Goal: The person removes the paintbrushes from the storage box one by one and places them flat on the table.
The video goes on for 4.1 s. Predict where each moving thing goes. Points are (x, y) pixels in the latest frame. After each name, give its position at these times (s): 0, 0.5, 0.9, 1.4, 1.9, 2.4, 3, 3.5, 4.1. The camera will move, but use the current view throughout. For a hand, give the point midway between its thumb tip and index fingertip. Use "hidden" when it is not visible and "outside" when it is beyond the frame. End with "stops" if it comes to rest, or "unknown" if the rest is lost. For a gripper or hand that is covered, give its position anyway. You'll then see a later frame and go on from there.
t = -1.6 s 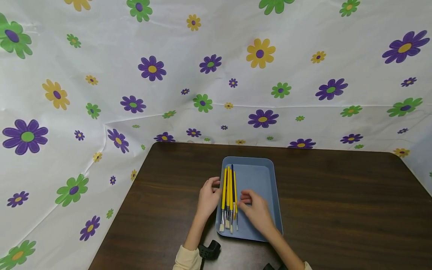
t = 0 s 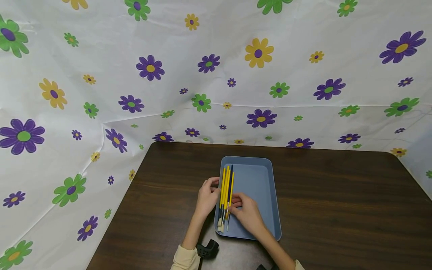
dark blue paintbrush: (229, 191) (229, 191) (228, 191) (228, 191) (227, 191) (226, 189) (228, 188) (239, 182) (251, 177)
right hand: (232, 204) (229, 205) (228, 204) (228, 203) (228, 203) (231, 203) (233, 200) (243, 191) (253, 185)

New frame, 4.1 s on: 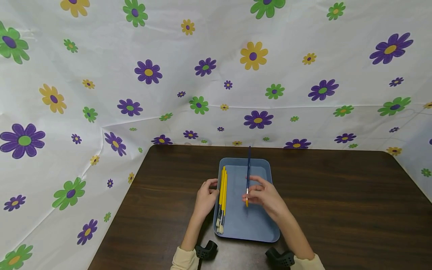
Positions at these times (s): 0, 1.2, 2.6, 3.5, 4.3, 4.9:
dark blue paintbrush: (248, 177) (277, 171) (304, 190) hidden (309, 196) (309, 197)
right hand: (251, 186) (280, 182) (312, 198) unknown

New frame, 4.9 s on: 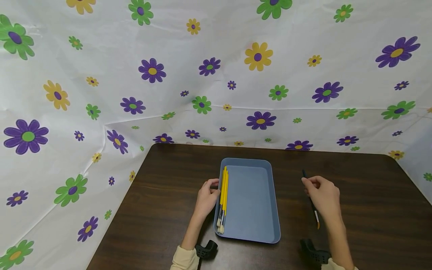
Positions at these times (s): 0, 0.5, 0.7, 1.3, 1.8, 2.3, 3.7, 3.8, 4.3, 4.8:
right hand: (309, 183) (297, 181) (292, 181) (281, 181) (269, 182) (256, 185) (230, 196) (230, 196) (227, 197) (226, 197)

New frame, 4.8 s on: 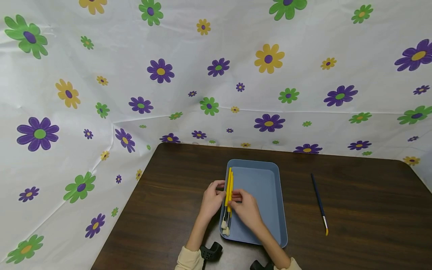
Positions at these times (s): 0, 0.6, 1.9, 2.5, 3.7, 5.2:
wide yellow paintbrush: (229, 202) (229, 202) (226, 198) (228, 198) (238, 190) (293, 184)
right hand: (232, 199) (232, 199) (229, 200) (231, 202) (240, 192) (299, 186)

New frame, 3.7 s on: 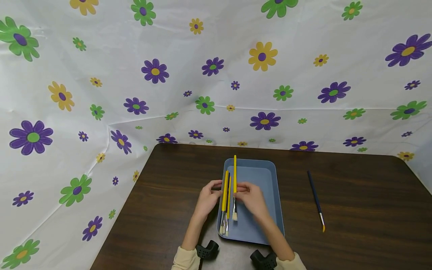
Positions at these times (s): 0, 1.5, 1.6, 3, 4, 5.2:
wide yellow paintbrush: (235, 188) (290, 181) (292, 182) (301, 192) stops
right hand: (238, 191) (295, 183) (297, 184) (307, 194) (308, 195) (293, 183)

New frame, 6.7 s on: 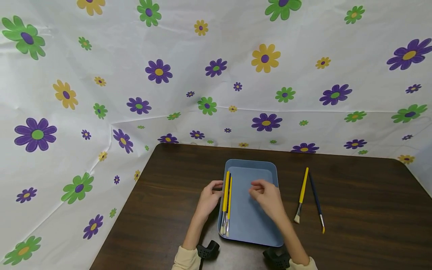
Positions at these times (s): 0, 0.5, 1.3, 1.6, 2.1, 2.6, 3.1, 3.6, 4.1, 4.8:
right hand: (254, 189) (245, 193) (234, 199) (231, 201) (230, 201) (230, 199) (230, 199) (229, 200) (228, 201) (227, 203)

